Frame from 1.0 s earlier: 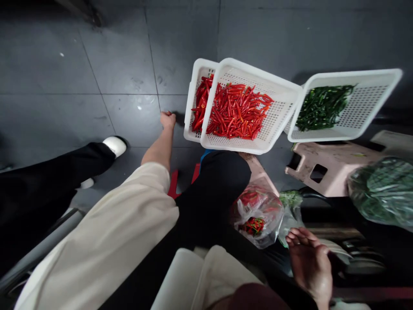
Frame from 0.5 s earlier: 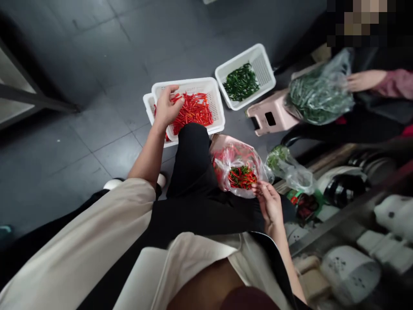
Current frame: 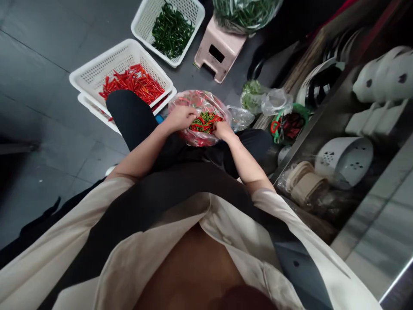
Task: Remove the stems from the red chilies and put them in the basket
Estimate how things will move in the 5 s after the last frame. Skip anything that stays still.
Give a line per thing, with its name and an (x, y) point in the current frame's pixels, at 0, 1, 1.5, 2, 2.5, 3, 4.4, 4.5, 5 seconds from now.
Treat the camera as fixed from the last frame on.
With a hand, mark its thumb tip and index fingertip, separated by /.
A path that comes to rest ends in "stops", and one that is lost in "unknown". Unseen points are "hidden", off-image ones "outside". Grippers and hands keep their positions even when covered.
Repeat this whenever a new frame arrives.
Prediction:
single red chili: hidden (200, 104) (201, 109) (202, 115) (202, 120) hidden hidden hidden hidden
left hand: (194, 119)/(197, 120) (205, 110)/(205, 110) unknown
right hand: (214, 131)/(212, 130) (212, 118)/(213, 118) (213, 118)/(214, 120) (213, 120)/(214, 116) (205, 121)/(207, 125) (207, 123)/(206, 125) (212, 125)/(211, 124) (210, 124)/(212, 126) (209, 116)/(208, 118)

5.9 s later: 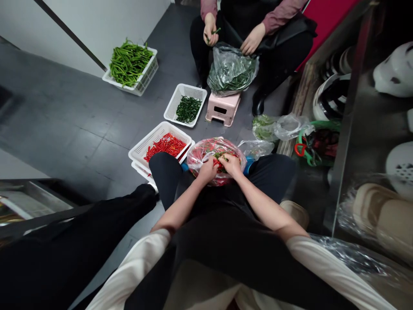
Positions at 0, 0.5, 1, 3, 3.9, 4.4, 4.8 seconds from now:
small bunch of red chilies: (214, 161) (212, 156) (207, 160) hidden (170, 139) hidden hidden
right hand: (217, 158)/(220, 162) (230, 160)/(228, 159) (221, 165)/(222, 164) (222, 156)/(217, 155) (231, 163)/(228, 163) (226, 173)/(222, 165) (229, 171)/(226, 164)

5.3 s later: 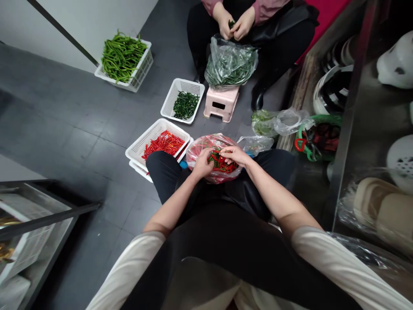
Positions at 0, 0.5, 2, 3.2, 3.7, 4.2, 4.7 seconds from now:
small bunch of red chilies: hidden (217, 159) (217, 163) (208, 157) (212, 161) (210, 157) (206, 156)
left hand: (212, 163)/(215, 150) (222, 163)/(222, 156) unknown
right hand: (219, 155)/(220, 154) (220, 148)/(219, 150) (218, 164)/(222, 165) (214, 162)/(215, 165) (216, 164)/(216, 168) (218, 169)/(217, 168) (207, 163)/(212, 168)

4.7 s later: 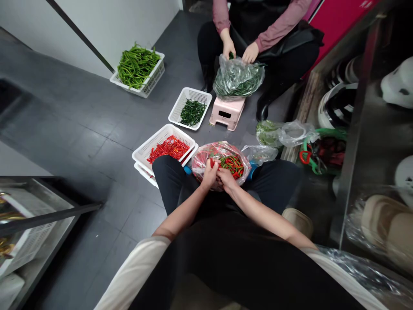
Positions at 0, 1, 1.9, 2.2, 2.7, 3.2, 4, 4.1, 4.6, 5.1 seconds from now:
small bunch of red chilies: (212, 164) (160, 144) hidden hidden hidden hidden hidden hidden hidden hidden
handful of red chilies: hidden hidden hidden (231, 167) hidden hidden (233, 158) hidden hidden hidden
left hand: (220, 163)/(220, 163) (167, 144)/(161, 137) (224, 164)/(219, 169) (226, 166)/(222, 170) (225, 169)/(221, 173) (230, 169)/(229, 174) (217, 177)/(213, 178) (216, 179)/(213, 179) (220, 166)/(219, 168) (222, 167)/(219, 174)
right hand: (213, 171)/(217, 176) (228, 169)/(230, 168) (228, 164)/(229, 169) (226, 173)/(229, 175) (227, 174)/(230, 175) (227, 157)/(230, 164) (230, 152)/(232, 155) (223, 161)/(225, 163) (220, 169)/(220, 172) (221, 177)/(222, 181)

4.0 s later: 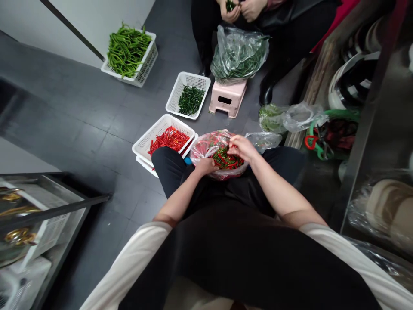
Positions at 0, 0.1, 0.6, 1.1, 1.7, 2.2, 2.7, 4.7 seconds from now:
handful of red chilies: (231, 146) hidden hidden hidden hidden hidden hidden (233, 162)
left hand: (216, 167)/(211, 168) (215, 169)/(211, 169) (218, 156)/(218, 158) (220, 156)/(217, 163) (220, 165)/(218, 165) (225, 181)/(227, 173) (219, 164)/(217, 165) (223, 163)/(221, 168)
right hand: (228, 141)/(230, 144) (222, 150)/(223, 152) (219, 158)/(219, 162) (220, 167)/(220, 170) (229, 164)/(232, 167) (238, 177)/(235, 174) (235, 167)/(235, 168) (228, 155)/(229, 158)

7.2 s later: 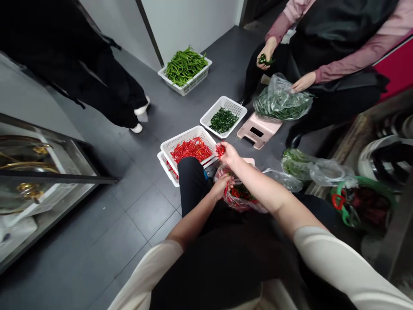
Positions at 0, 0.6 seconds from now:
left hand: (233, 177)/(233, 178) (240, 174)/(240, 172)
right hand: (220, 142)/(220, 144) (245, 177)/(247, 181)

